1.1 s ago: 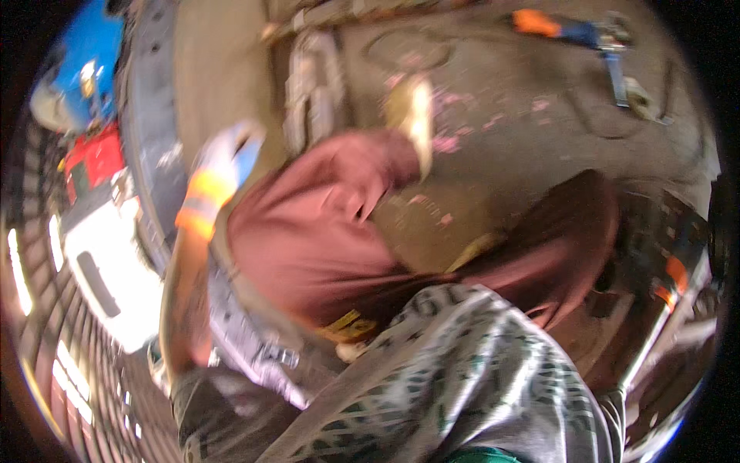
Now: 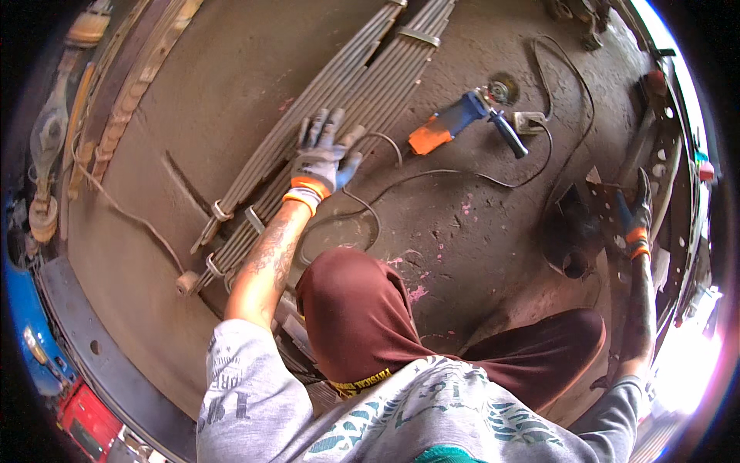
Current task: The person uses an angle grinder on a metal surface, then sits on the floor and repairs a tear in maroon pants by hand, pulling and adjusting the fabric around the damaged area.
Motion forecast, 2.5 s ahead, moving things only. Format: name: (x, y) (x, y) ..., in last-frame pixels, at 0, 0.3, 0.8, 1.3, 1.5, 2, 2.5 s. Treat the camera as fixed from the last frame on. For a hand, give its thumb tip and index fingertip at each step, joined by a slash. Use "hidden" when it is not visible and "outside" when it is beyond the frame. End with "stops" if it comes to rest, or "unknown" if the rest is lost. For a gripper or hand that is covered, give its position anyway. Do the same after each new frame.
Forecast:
black power cord of the angle grinder: (379, 196) (379, 196) (379, 196) (413, 179) (395, 180) stops
left hand: (354, 158)/(359, 131) (345, 164)/(351, 148) (344, 173)/(349, 151) (395, 186)/(409, 180) (407, 245)/(418, 243) (415, 219)/(414, 212) (428, 243)/(415, 246)

